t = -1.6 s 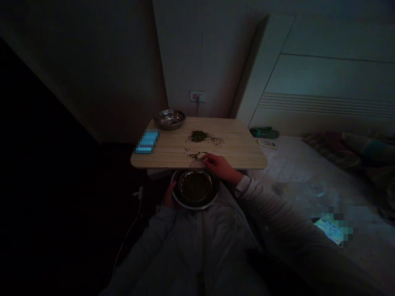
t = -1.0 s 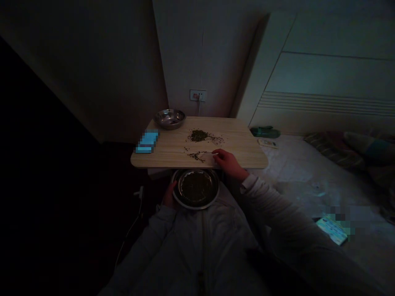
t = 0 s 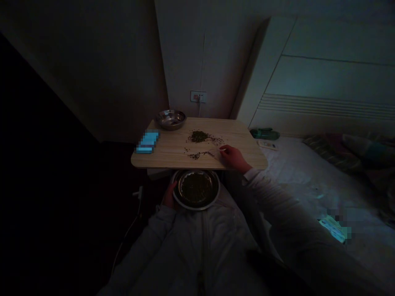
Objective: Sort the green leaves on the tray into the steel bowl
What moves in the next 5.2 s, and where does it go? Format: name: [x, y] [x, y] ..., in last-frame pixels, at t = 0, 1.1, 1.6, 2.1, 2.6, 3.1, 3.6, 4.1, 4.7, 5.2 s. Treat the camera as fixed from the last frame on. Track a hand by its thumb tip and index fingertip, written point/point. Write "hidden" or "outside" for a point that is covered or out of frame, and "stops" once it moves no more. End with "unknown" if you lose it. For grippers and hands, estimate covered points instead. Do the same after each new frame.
small translucent plastic scraper: [215, 153] [207, 155] [216, 156] [206, 164] [210, 160] [210, 160] [210, 160] [210, 158] [208, 160] [207, 157]
right hand: [221, 152]/[219, 150] [212, 154]/[209, 152] [221, 155]/[219, 154] [212, 164]/[209, 162] [215, 160]/[212, 159] [215, 159]/[213, 158] [216, 159]/[213, 158] [216, 157]/[213, 156] [214, 159]/[212, 157] [212, 157]/[209, 155]

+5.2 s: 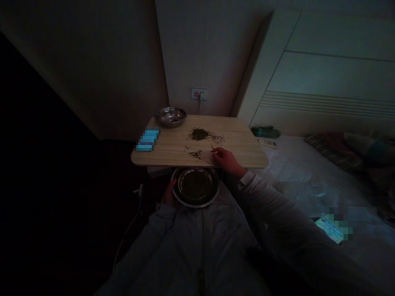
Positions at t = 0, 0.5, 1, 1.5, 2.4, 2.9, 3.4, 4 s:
small translucent plastic scraper: [207, 155] [207, 156] [206, 157] [207, 157] [204, 156] [204, 157] [200, 160] [203, 161]
right hand: [213, 155]/[210, 153] [212, 156]/[209, 155] [211, 157]/[208, 156] [211, 156]/[209, 155] [210, 155]/[207, 154] [209, 155]/[206, 155] [206, 160]/[202, 159] [209, 160]/[207, 159]

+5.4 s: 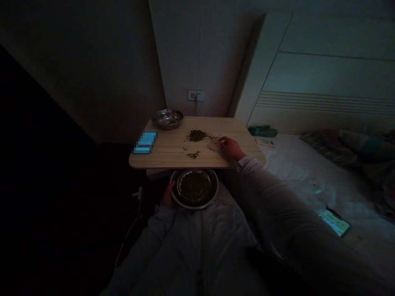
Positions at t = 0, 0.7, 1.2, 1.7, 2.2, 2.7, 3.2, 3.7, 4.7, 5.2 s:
steel bowl with green leaves: [194, 187] [198, 189] [202, 189] [202, 189] [201, 189] [201, 189] [201, 189] [206, 189] [202, 189] [201, 188]
small translucent plastic scraper: [214, 144] [216, 149] [219, 155] [218, 158] [214, 163] [233, 147] [221, 152] [217, 159] [207, 154] [208, 159]
left hand: [176, 181]/[181, 179] [181, 181]/[185, 179] [185, 180]/[189, 180] [185, 181]/[188, 179] [184, 181]/[188, 179] [183, 181]/[187, 178] [183, 181]/[187, 178] [190, 179]/[194, 178] [183, 180]/[187, 177] [184, 179]/[188, 177]
right hand: [220, 143]/[218, 142] [222, 148]/[219, 146] [226, 154]/[223, 153] [225, 156]/[222, 156] [220, 162]/[217, 162] [238, 145]/[235, 144] [227, 150]/[225, 150] [224, 158]/[221, 158] [213, 154]/[210, 153] [214, 158]/[211, 157]

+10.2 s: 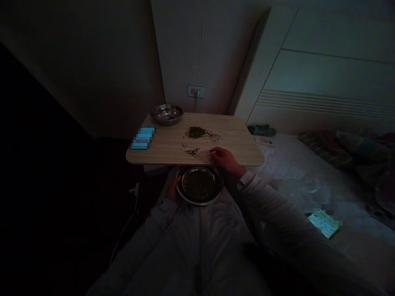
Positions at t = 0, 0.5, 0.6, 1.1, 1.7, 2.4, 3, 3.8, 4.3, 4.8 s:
small translucent plastic scraper: [206, 156] [211, 152] [212, 150] [218, 140] [201, 144] [191, 142] [183, 149] [191, 155] [204, 146] [203, 148]
right hand: [210, 154]/[208, 154] [216, 151]/[214, 150] [218, 149]/[216, 148] [224, 140]/[222, 139] [207, 144]/[204, 141] [198, 143]/[192, 138] [194, 151]/[186, 149] [202, 156]/[193, 156] [212, 147]/[207, 142] [210, 149]/[203, 145]

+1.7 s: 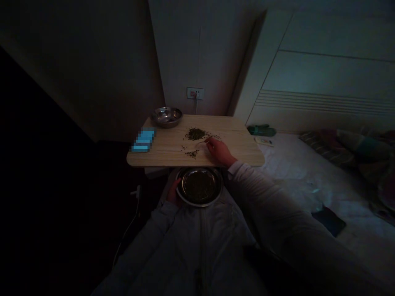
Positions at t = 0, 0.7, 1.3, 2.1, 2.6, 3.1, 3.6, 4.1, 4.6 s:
small translucent plastic scraper: [201, 146] [190, 143] [183, 150] [191, 156] [204, 147] [203, 150] stops
right hand: [207, 145]/[203, 142] [198, 145]/[192, 140] [194, 152]/[186, 150] [202, 158]/[193, 157] [211, 148]/[206, 143] [210, 150]/[203, 146] [210, 151]/[203, 147] stops

